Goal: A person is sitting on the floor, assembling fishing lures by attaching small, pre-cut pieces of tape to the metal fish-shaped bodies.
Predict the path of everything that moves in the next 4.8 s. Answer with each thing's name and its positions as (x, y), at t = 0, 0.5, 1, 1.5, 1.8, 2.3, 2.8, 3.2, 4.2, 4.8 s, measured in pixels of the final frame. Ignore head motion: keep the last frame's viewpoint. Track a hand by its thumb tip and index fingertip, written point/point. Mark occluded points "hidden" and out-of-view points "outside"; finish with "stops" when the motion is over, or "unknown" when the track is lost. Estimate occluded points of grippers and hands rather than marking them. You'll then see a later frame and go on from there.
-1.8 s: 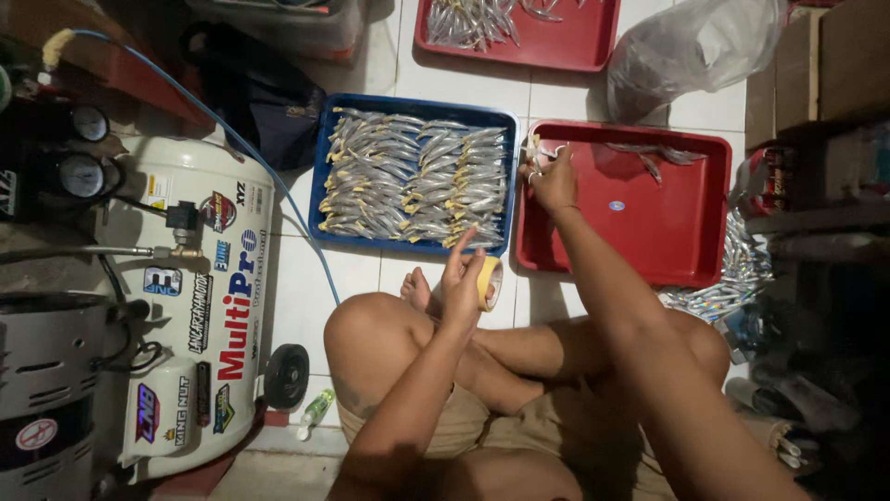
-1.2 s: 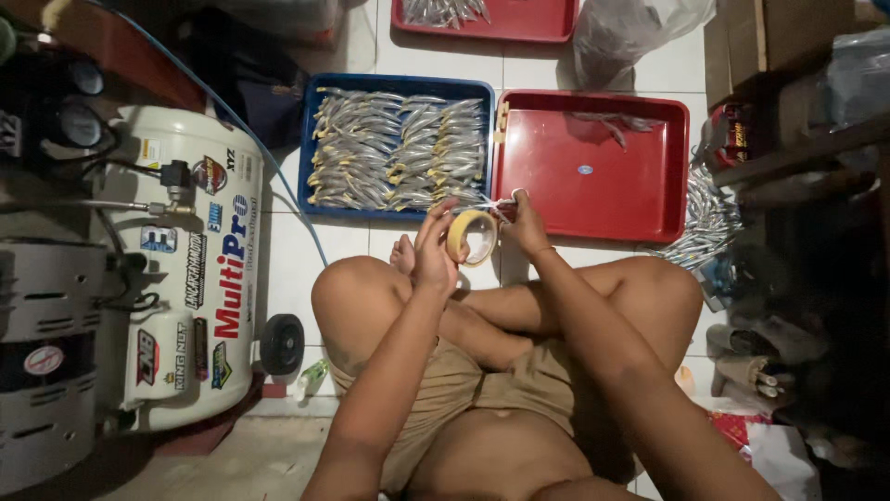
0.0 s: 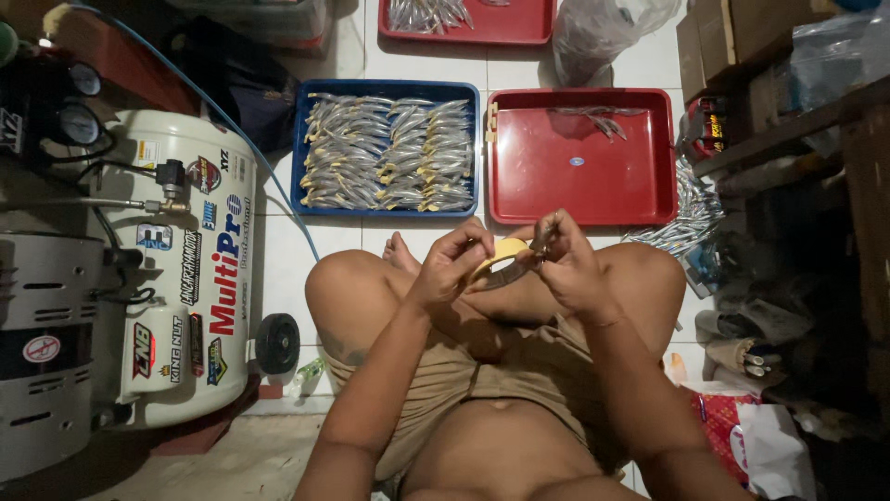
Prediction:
yellow masking tape roll: (502, 263) (494, 244) (508, 258) (509, 255) (490, 241) (454, 231) (473, 225) (503, 264) (509, 261) (479, 244)
small metal scissors: (541, 245) (537, 265) (528, 285) (555, 264) (533, 193) (507, 142) (516, 195) (546, 246) (533, 291) (533, 184)
small yellow tape piece: hidden hidden hidden (502, 214) (493, 188) (495, 152) stops
left hand: (486, 249)/(492, 251) (473, 247)/(466, 248) (495, 269)/(487, 270) (476, 244)/(486, 207) (476, 213)/(478, 183) (440, 200)/(430, 186) (454, 206)/(462, 189) (477, 252)/(478, 250) (497, 277)/(492, 271) (465, 214)/(463, 189)
right hand: (513, 255)/(540, 238) (505, 305)/(524, 258) (571, 267)/(522, 336) (538, 295)/(526, 280) (500, 198)/(522, 171) (490, 152)/(516, 137) (493, 188)/(511, 175) (521, 249)/(544, 230) (564, 286)/(538, 341) (495, 188)/(517, 165)

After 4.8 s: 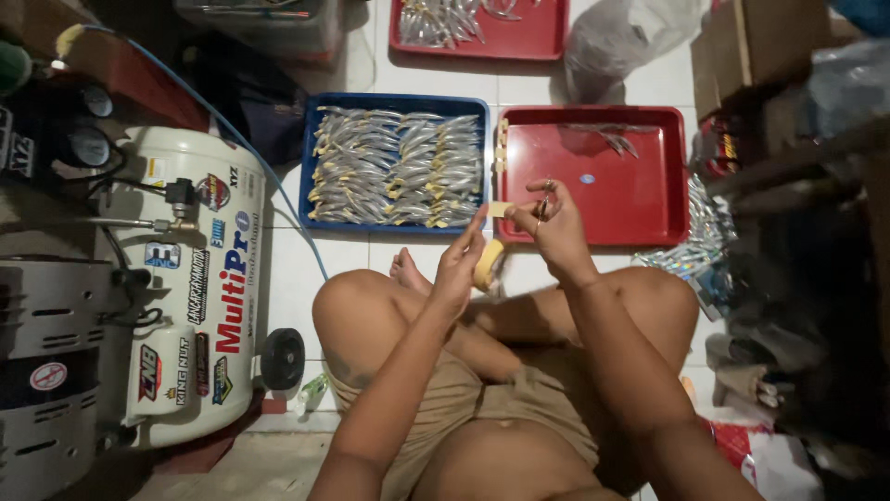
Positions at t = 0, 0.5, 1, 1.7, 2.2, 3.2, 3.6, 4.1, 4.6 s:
yellow masking tape roll: (489, 264) (465, 250) (493, 251) (504, 281) (521, 292) (454, 257) (461, 254) (499, 275) (515, 303)
small metal scissors: (545, 205) (520, 169) (534, 227) (550, 289) (537, 319) (529, 180) (512, 179) (543, 243) (569, 284)
small yellow tape piece: (499, 209) (504, 176) stops
left hand: (476, 234)/(474, 208) (449, 218)/(442, 200) (471, 236)/(483, 211) (491, 287)/(482, 280) (508, 310)/(503, 310) (437, 223)/(431, 207) (448, 220)/(441, 203) (478, 256)/(497, 238) (489, 292)/(488, 289)
right hand: (506, 208)/(529, 184) (500, 179)/(527, 163) (506, 228)/(522, 210) (522, 304)/(542, 266) (577, 308)/(532, 362) (511, 191)/(531, 173) (502, 192)/(526, 169) (511, 257)/(528, 227) (532, 289)/(563, 272)

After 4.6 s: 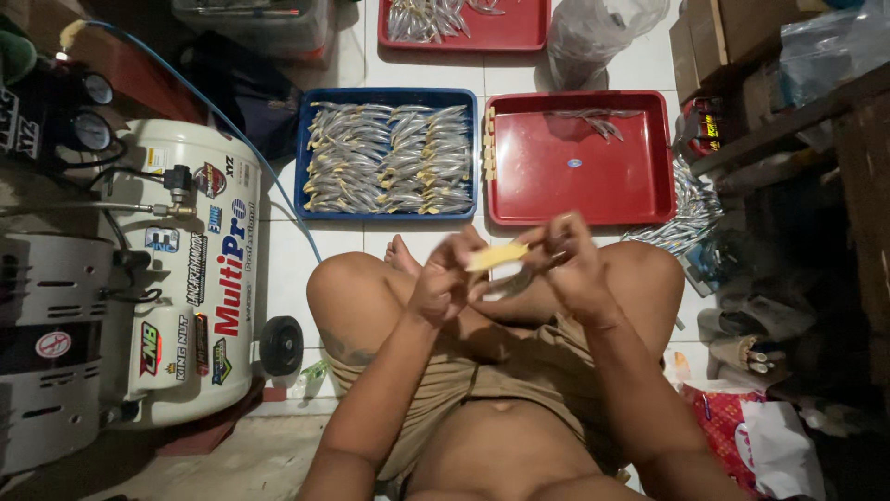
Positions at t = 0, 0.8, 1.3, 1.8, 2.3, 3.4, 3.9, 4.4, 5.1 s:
yellow masking tape roll: (502, 270) (499, 253) (494, 261) (458, 246) (460, 242) (490, 245) (497, 255) (495, 257) (452, 243)
small metal scissors: (553, 249) (519, 277) (557, 220) (516, 181) (511, 184) (523, 286) (519, 278) (564, 220) (503, 190)
small yellow tape piece: hidden hidden (487, 207) (491, 192) stops
left hand: (477, 261)/(476, 258) (491, 263)/(484, 261) (460, 236)/(477, 203) (441, 214)/(429, 198) (443, 211)/(432, 195) (480, 249)/(478, 246) (489, 261)/(485, 262) (456, 233)/(479, 204) (436, 207)/(431, 198)
right hand: (518, 256)/(547, 238) (557, 252)/(520, 323) (506, 241)/(520, 229) (499, 189)/(510, 173) (495, 186)/(520, 174) (510, 308)/(506, 285) (549, 261)/(521, 311) (514, 243)/(523, 229) (497, 205)/(514, 183)

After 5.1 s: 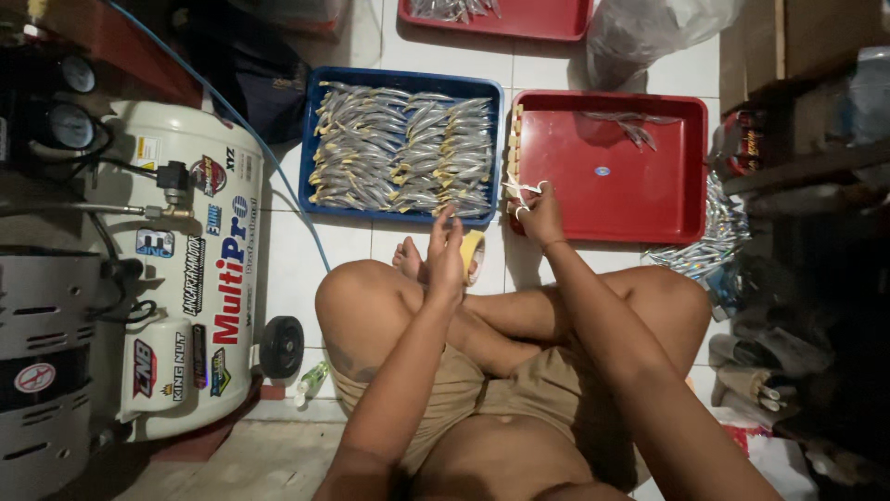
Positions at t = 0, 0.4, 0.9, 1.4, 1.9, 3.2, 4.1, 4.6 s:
yellow masking tape roll: (471, 257) (475, 255) (488, 259) (540, 308) (547, 330) (460, 263) (510, 283) (541, 308)
small metal scissors: (523, 193) (521, 207) (543, 213) (609, 287) (546, 375) (543, 203) (559, 261) (593, 302)
small yellow tape piece: hidden hidden hidden hidden hidden (525, 209) (512, 228) (512, 228)
left hand: (457, 219)/(451, 207) (462, 220)/(455, 208) (471, 238)/(474, 219) (508, 306)/(503, 304) (511, 328)/(527, 332) (447, 227)/(439, 210) (490, 266)/(507, 240) (519, 312)/(514, 310)
right hand: (516, 209)/(536, 186) (513, 224)/(532, 200) (518, 227)/(544, 213) (570, 287)/(589, 282) (569, 377)/(535, 395) (530, 209)/(549, 193) (535, 277)/(552, 250) (580, 296)/(580, 279)

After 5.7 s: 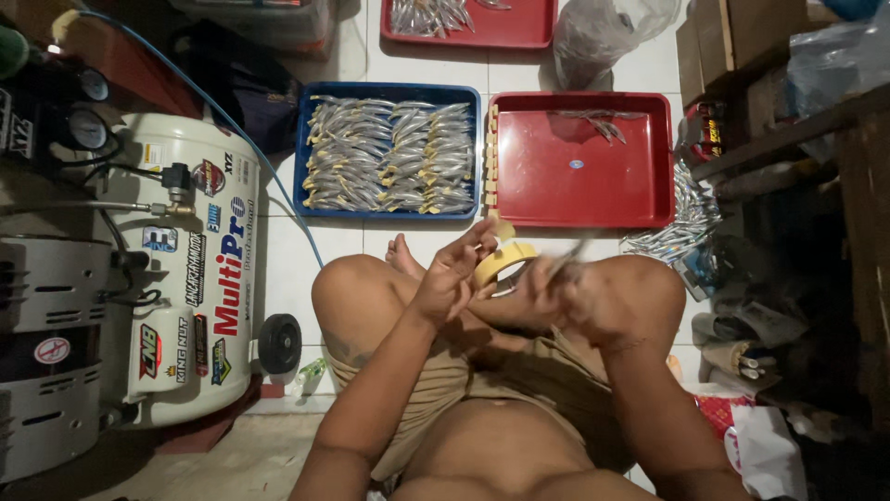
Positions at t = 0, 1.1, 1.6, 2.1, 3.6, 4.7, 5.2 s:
yellow masking tape roll: (506, 267) (448, 238) (454, 240) (502, 270) (511, 274) (454, 248) (457, 237)
small metal scissors: (566, 267) (509, 212) (527, 194) (535, 244) (558, 216) (587, 129) outside
small yellow tape piece: hidden hidden hidden hidden (506, 224) (523, 221) (523, 221)
left hand: (471, 248)/(489, 219) (425, 207)/(416, 195) (437, 213)/(435, 202) (481, 256)/(488, 249) (477, 246)/(496, 214) (433, 214)/(428, 205) (442, 207)/(440, 199)
right hand: (520, 279)/(530, 281) (515, 222)/(510, 201) (516, 210)/(529, 186) (519, 263)/(536, 231) (514, 234)/(545, 198) (560, 138)/(582, 130) (626, 11)/outside

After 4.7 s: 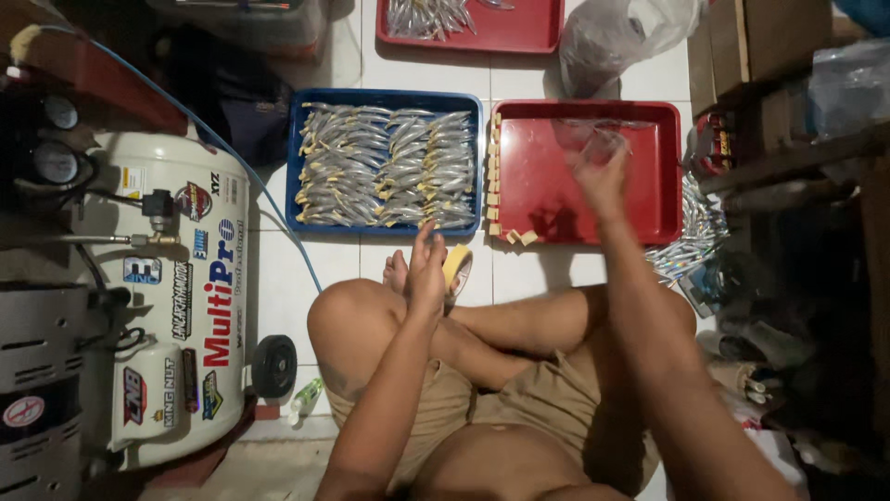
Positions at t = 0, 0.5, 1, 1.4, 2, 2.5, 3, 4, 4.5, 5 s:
yellow masking tape roll: (456, 270) (460, 262) (465, 267) (493, 274) (501, 300) (524, 325) (525, 325) (473, 289) (502, 299) (515, 297)
small metal scissors: (598, 149) (654, 4) (667, 2) (539, 266) (542, 312) (538, 349) (535, 359) (547, 222) (538, 272) (559, 293)
clear plastic bag: (622, 42) (608, 35) (607, 37) (606, 70) stops
small yellow tape piece: hidden hidden hidden hidden hidden hidden (513, 316) (548, 238) (551, 244) (555, 254)
left hand: (434, 236)/(429, 225) (445, 231)/(442, 220) (452, 237)/(452, 227) (475, 263)/(493, 246) (493, 301)/(491, 297) (514, 333)/(508, 335) (497, 316)/(505, 307) (459, 249)/(453, 230) (488, 271)/(500, 256) (494, 302)/(485, 295)
right hand: (569, 157)/(592, 149) (641, 20)/(667, 0) (660, 6)/outside (526, 279)/(536, 249) (512, 339)/(531, 308) (583, 338)/(537, 396) (555, 387)/(540, 391) (550, 242)/(552, 211) (526, 273)/(533, 246) (542, 290)/(552, 272)

